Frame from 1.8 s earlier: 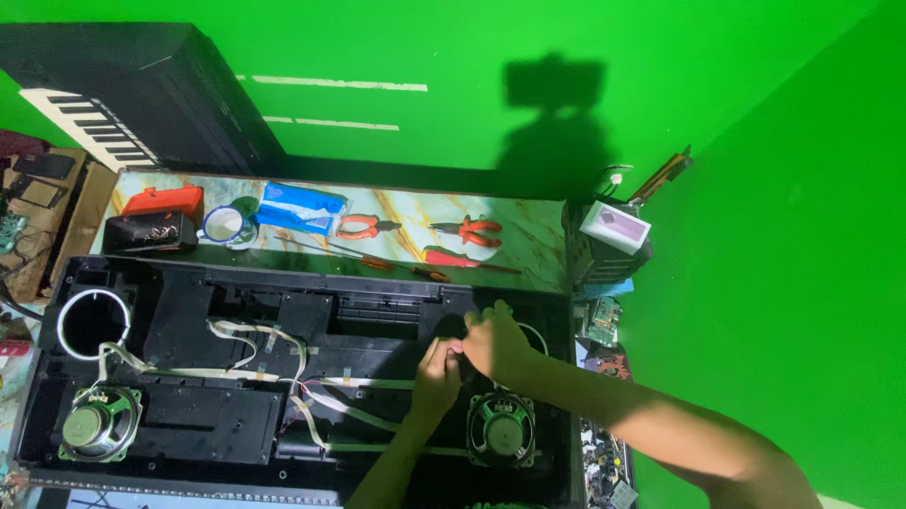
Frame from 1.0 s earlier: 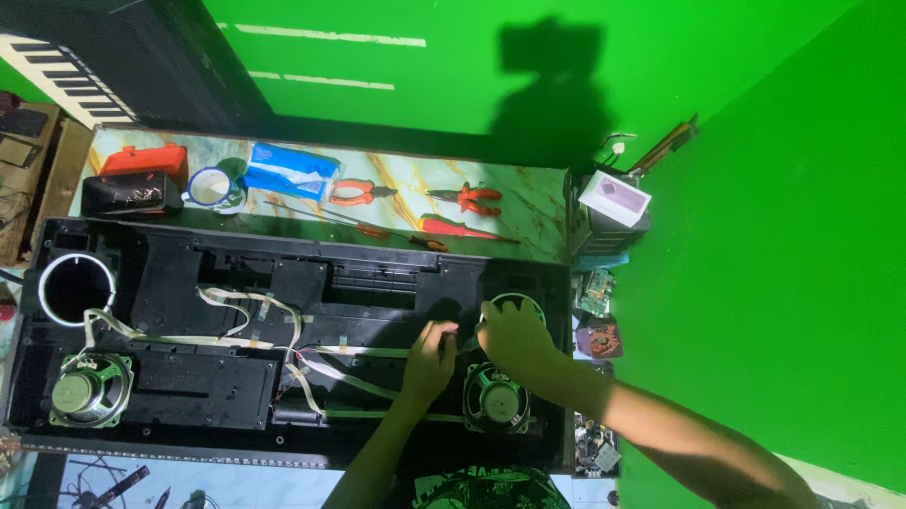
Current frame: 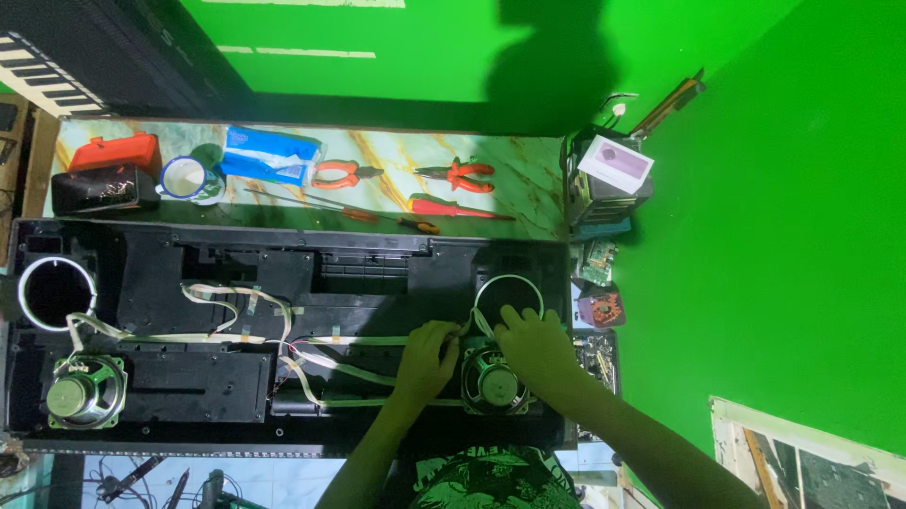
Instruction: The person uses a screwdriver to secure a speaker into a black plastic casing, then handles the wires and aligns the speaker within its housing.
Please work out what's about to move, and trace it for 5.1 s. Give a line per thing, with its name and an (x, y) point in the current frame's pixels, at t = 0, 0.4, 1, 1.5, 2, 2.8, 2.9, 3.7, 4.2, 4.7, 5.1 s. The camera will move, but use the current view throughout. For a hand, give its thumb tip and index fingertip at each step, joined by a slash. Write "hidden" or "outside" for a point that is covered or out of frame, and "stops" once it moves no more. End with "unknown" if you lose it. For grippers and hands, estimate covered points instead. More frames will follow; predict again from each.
teal toothbrush: (478, 336) (493, 343) (510, 310) (504, 302) (512, 296) (527, 301) (513, 298) (533, 296) (530, 295) (529, 296) (510, 299)
left hand: (456, 343)/(456, 327) (456, 342)/(455, 324) (463, 322)/(462, 301) (467, 325)/(464, 294) (466, 330)/(466, 296) (468, 336)/(469, 294) stops
right hand: (516, 347)/(511, 336) (521, 358)/(514, 347) (528, 320)/(527, 307) (524, 310)/(522, 300) (529, 303)/(531, 296) (544, 313)/(546, 304) (531, 309)/(535, 302) (549, 304)/(551, 293) (545, 304)/(548, 295) (544, 305)/(548, 296) (529, 309)/(531, 299)

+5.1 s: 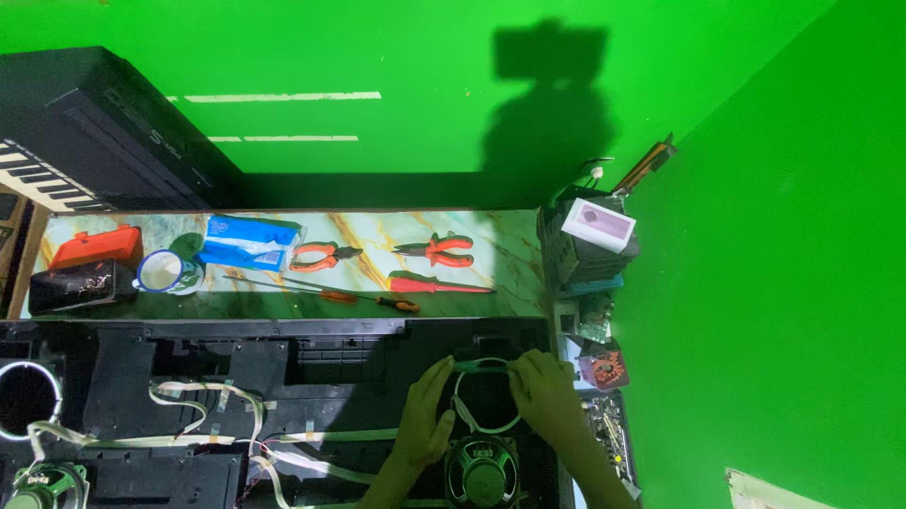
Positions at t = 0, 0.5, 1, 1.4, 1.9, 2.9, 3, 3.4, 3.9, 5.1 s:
teal toothbrush: (491, 368) (489, 362) (496, 375) (491, 393) (503, 413) (515, 438) (513, 428) (513, 449) (531, 451) (525, 448)
left hand: (453, 412)/(447, 362) (450, 409)/(444, 361) (449, 411)/(447, 364) (450, 400)/(442, 372) (468, 438)/(464, 416) (469, 461)/(469, 439) (471, 461)/(470, 439) (479, 466)/(477, 442) (488, 465)/(485, 444) (495, 458)/(495, 442)
right hand: (511, 378)/(513, 367) (512, 372)/(513, 361) (515, 389)/(517, 382) (510, 406)/(512, 400) (522, 425)/(525, 420) (532, 454)/(535, 446) (533, 448)/(533, 436) (532, 466)/(532, 457) (543, 460)/(544, 451) (541, 465)/(542, 454)

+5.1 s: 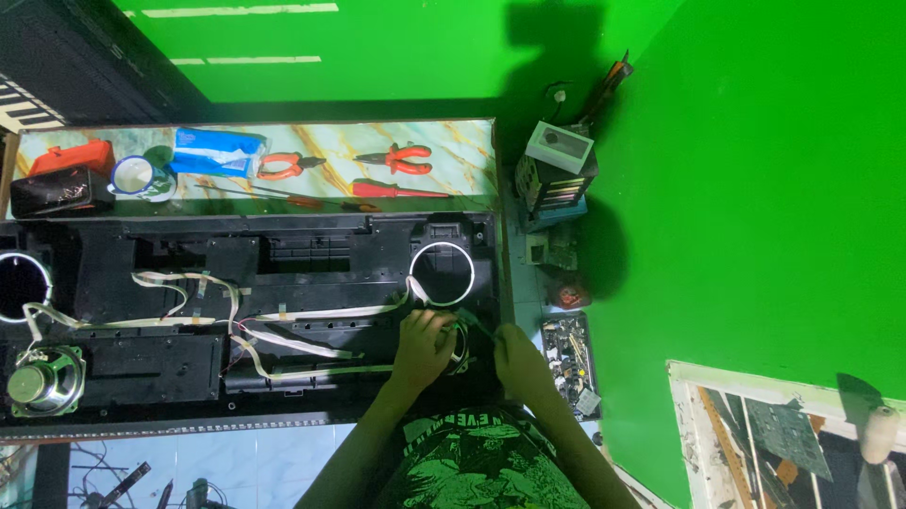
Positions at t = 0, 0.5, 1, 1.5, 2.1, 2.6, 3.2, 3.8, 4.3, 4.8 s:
teal toothbrush: (486, 332) (492, 327) (492, 324) (489, 323) (499, 328) (501, 316) (502, 322) (492, 326) (492, 316) (492, 315)
left hand: (455, 332)/(455, 319) (457, 336)/(456, 320) (459, 337)/(456, 323) (466, 346)/(465, 332) (478, 360)/(481, 348) (476, 335)/(473, 322) (466, 323)/(462, 314) (463, 323)/(462, 315) (459, 314)/(459, 306) (462, 307)/(461, 296)
right hand: (499, 344)/(501, 337) (506, 343)/(508, 335) (507, 341)/(507, 332) (505, 336)/(500, 326) (505, 338)/(508, 337) (510, 326)/(515, 316) (518, 334)/(522, 326) (501, 345)/(502, 325) (484, 329)/(479, 309) (487, 320)/(483, 315)

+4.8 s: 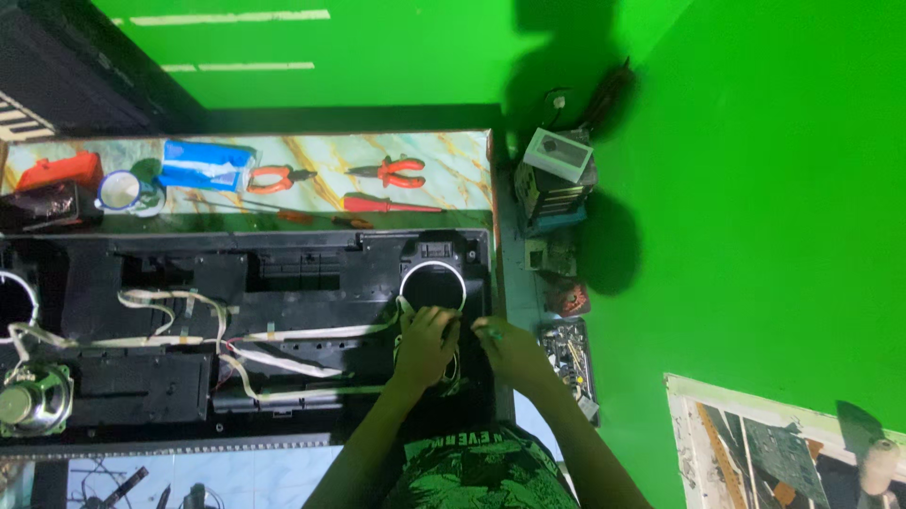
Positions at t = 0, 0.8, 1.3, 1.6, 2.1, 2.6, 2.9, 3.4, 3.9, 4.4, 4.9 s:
teal toothbrush: (490, 332) (474, 333) (475, 335) (474, 332) (478, 334) (482, 332) (469, 332) (475, 325) (478, 329) (479, 333) (481, 343)

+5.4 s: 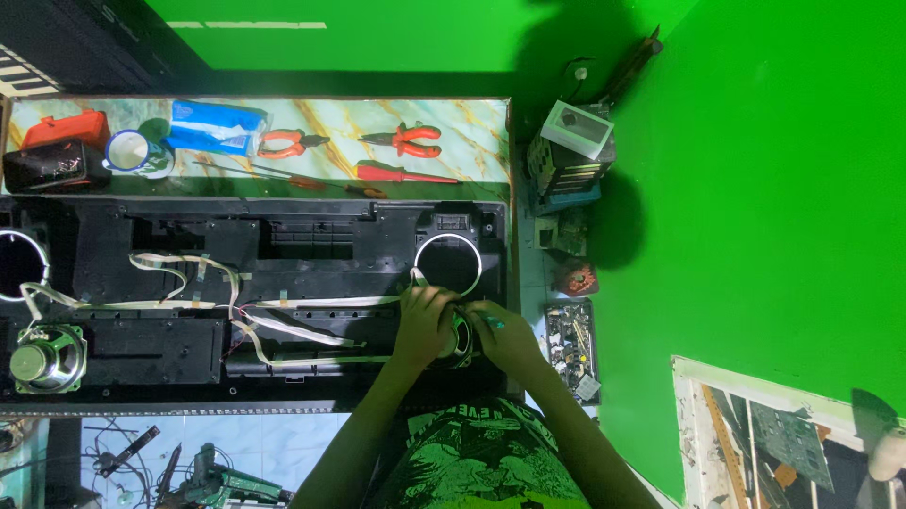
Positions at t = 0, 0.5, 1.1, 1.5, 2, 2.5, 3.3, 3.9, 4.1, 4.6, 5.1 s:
teal toothbrush: (490, 320) (489, 317) (497, 340) (501, 360) (509, 369) (519, 335) (516, 339) (514, 304) (513, 328) (512, 311) (515, 324)
left hand: (452, 308)/(455, 295) (452, 313)/(453, 298) (457, 333)/(460, 322) (466, 358)/(470, 346) (469, 365)/(478, 354) (481, 332)/(483, 319) (491, 318)/(490, 301) stops
right hand: (472, 317)/(468, 309) (472, 316)/(467, 307) (485, 361)/(481, 336) (494, 367)/(494, 348) (503, 375)/(507, 362) (513, 347)/(514, 331) (503, 333)/(510, 322) (504, 294)/(508, 289) (505, 316)/(510, 312) (506, 303)/(510, 298) (508, 319)/(514, 310)

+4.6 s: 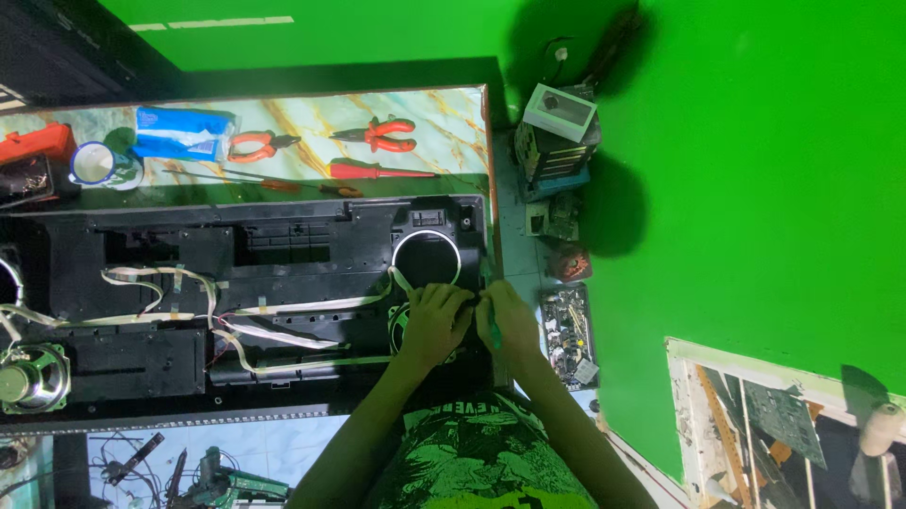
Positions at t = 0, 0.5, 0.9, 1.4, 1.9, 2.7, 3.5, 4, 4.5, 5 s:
teal toothbrush: (490, 310) (494, 322) (488, 326) (489, 333) (489, 336) (499, 373) (500, 362) (503, 374) (500, 374) (497, 378)
left hand: (470, 311)/(470, 296) (469, 314)/(469, 297) (470, 316)/(470, 299) (469, 318)/(468, 304) (469, 338)/(468, 327) (468, 349)/(468, 339) (466, 352)/(467, 342) (470, 362)/(471, 351) (471, 379)/(474, 366) (461, 378)/(463, 367)
right hand: (484, 301)/(487, 297) (486, 317)/(492, 308) (480, 320)/(485, 312) (481, 332)/(489, 323) (482, 338)/(487, 329) (490, 380)/(488, 355) (492, 371)/(492, 350) (493, 379)/(486, 350) (488, 381)/(492, 366) (489, 385)/(487, 360)

